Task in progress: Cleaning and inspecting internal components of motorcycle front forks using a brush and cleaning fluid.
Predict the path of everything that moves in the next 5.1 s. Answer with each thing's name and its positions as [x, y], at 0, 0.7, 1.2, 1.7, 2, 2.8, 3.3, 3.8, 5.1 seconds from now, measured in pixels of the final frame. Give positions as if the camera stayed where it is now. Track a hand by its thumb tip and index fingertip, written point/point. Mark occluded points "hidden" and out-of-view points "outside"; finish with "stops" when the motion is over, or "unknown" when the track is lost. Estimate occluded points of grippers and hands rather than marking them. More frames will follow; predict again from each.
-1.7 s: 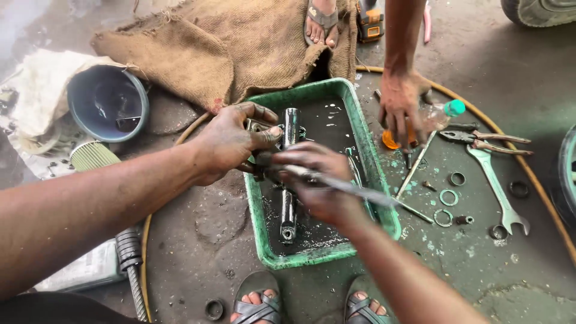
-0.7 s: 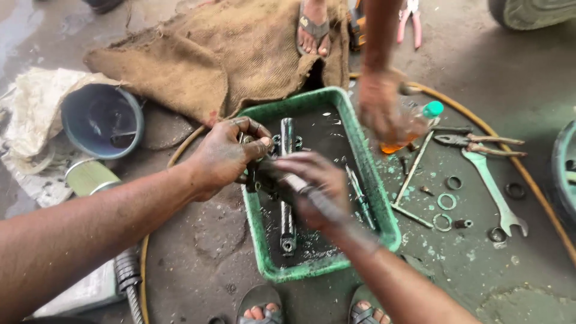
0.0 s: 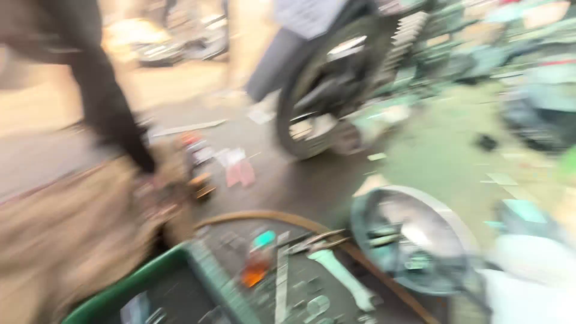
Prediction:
left hand: [190, 257]/[201, 264] outside outside outside outside outside outside/[156, 311] outside/[167, 320] outside
right hand: outside/[149, 318] outside/[234, 323] outside outside/[208, 320] outside outside outside outside outside

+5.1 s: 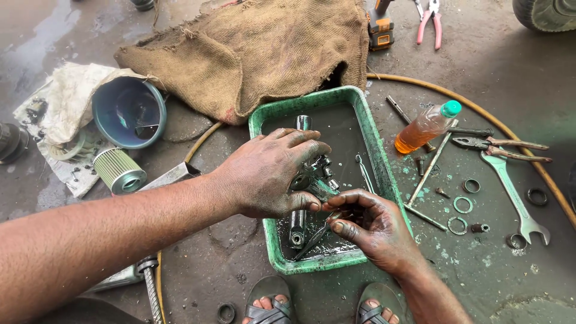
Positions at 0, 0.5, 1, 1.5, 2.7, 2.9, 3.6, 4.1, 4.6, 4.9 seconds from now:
dark fork outer tube: [315, 186] [315, 181] [312, 176] [314, 178] [311, 175] [308, 175] [305, 167] [310, 180] stops
left hand: [316, 212]/[322, 150] [324, 213]/[326, 149] [323, 208]/[330, 150] [321, 219]/[331, 157] [313, 218]/[329, 147] [312, 207]/[329, 147] [333, 181]/[331, 146] [334, 175]/[336, 158] [321, 156]/[330, 151] [319, 155]/[330, 152]
right hand: [334, 226]/[332, 204] [328, 211]/[301, 202] [308, 219]/[300, 197] [298, 228]/[303, 203] [300, 218]/[307, 196] [299, 210]/[308, 189] [304, 197]/[310, 168] [307, 196]/[321, 149] [349, 187]/[360, 156] [355, 195]/[364, 167]

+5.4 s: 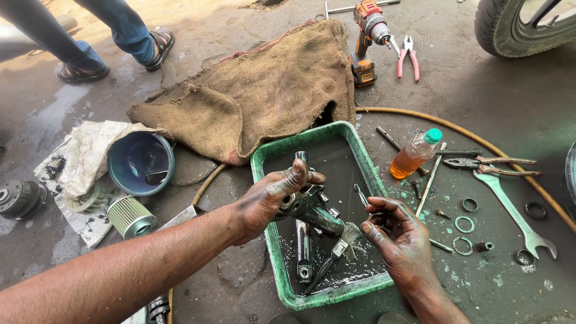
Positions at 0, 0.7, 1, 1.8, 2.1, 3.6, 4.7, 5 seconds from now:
dark fork outer tube: [311, 214] [303, 207] [303, 204] [306, 206] [317, 210] [315, 212] stops
left hand: [297, 162]/[322, 183] [260, 137]/[301, 168] [261, 139]/[296, 168] [269, 184]/[300, 160] [299, 200]/[309, 163] [334, 247]/[329, 180] [332, 250]/[331, 184] [332, 248]/[332, 184]
right hand: [364, 228]/[370, 203] [364, 242]/[367, 230] [337, 278]/[338, 262] [343, 273]/[343, 256] [350, 255]/[351, 247] [303, 252]/[307, 231] [315, 257]/[320, 230] [314, 257]/[321, 233]

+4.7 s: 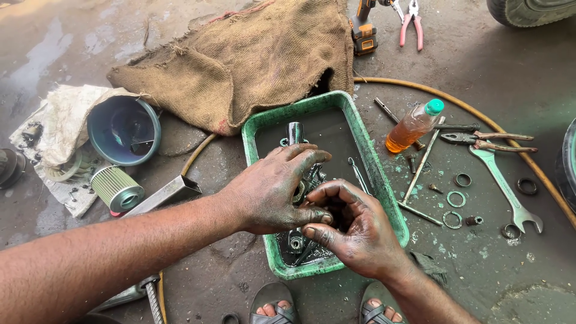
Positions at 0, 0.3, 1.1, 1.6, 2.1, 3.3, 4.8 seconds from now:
dark fork outer tube: [306, 189] [307, 189] [307, 190] [305, 185] [298, 181] [274, 175] [295, 195]
black-handled paintbrush: [306, 251] [306, 251] [306, 251] [306, 251] [342, 218] [355, 192] [410, 169]
left hand: [325, 224]/[324, 155] [325, 222]/[325, 155] [322, 224]/[326, 157] [303, 197]/[306, 151] [283, 178]/[286, 142] [277, 182]/[284, 147] [244, 182]/[276, 178]
right hand: [307, 231]/[312, 203] [305, 231]/[314, 206] [300, 227]/[313, 204] [333, 247]/[319, 224] [351, 224]/[338, 205] [289, 190]/[288, 177] [335, 174]/[326, 165]

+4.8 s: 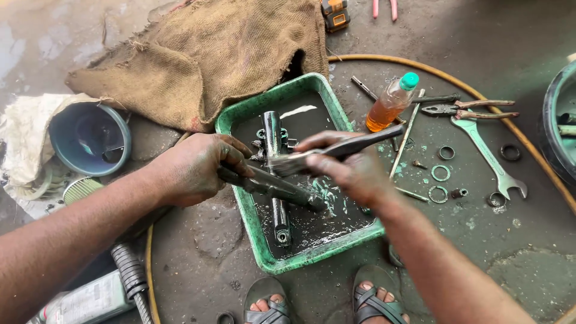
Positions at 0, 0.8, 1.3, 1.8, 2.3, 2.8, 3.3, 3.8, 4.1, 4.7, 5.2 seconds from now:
dark fork outer tube: [272, 185] [257, 183] [269, 187] [272, 190] [271, 191] [278, 195] [277, 196] [268, 188] [257, 178] [255, 177] [246, 176]
black-handled paintbrush: [337, 149] [315, 179] [331, 186] [312, 222] [296, 229] [309, 222] [299, 178] stops
flat metal scraper blade: hidden hidden hidden hidden hidden hidden [366, 178] [287, 166] [285, 152] [325, 140] [282, 174]
left hand: [219, 179]/[251, 171] [210, 177]/[252, 149] [215, 171]/[246, 158] [217, 169]/[249, 163] [219, 182]/[253, 174] [233, 191]/[257, 174] [240, 192]/[261, 174] [218, 184]/[244, 181] [220, 186]/[242, 184] [232, 173]/[254, 134] [232, 171]/[253, 142]
right hand: [308, 160]/[299, 152] [279, 191]/[275, 181] [322, 195]/[322, 184] [331, 212]/[334, 206] [338, 217]/[338, 214] [357, 199]/[359, 200] [364, 160]/[362, 155] [327, 191]/[315, 178] [302, 203]/[290, 184] [278, 183]/[276, 177] [269, 187]/[263, 183]

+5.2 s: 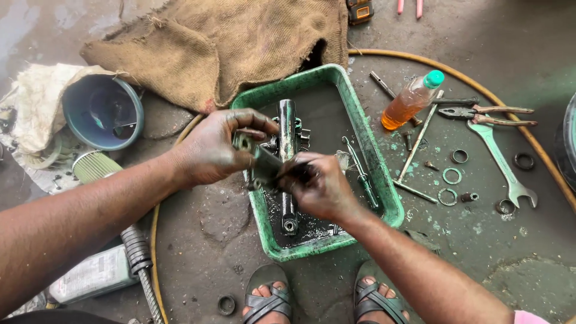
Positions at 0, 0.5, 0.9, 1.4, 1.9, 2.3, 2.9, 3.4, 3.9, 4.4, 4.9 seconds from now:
dark fork outer tube: [267, 167] [262, 172] [263, 168] [262, 171] [255, 165] [264, 169] [268, 171] [263, 171] [267, 169] [257, 166] [277, 180]
flat metal scraper blade: [301, 167] [307, 187] [326, 176] [321, 154] [318, 145] [320, 147] [329, 158] [315, 181] [335, 175] [268, 214] [345, 134]
left hand: [254, 160]/[278, 133] [257, 171]/[264, 148] [259, 165]/[264, 146] [265, 164]/[265, 145] [269, 160]/[269, 144] [267, 158]/[268, 142] [261, 160]/[262, 145] [271, 142]/[271, 144] [259, 109]/[285, 137] [259, 112]/[282, 134] [258, 117]/[265, 144]
right hand: [287, 179]/[282, 175] [279, 197]/[279, 192] [276, 191]/[278, 189] [275, 183]/[278, 189] [269, 183]/[268, 183] [273, 183]/[273, 182] [289, 190]/[290, 188] [265, 195]/[267, 185] [286, 165]/[287, 156] [281, 183]/[277, 161] [314, 167]/[321, 164]

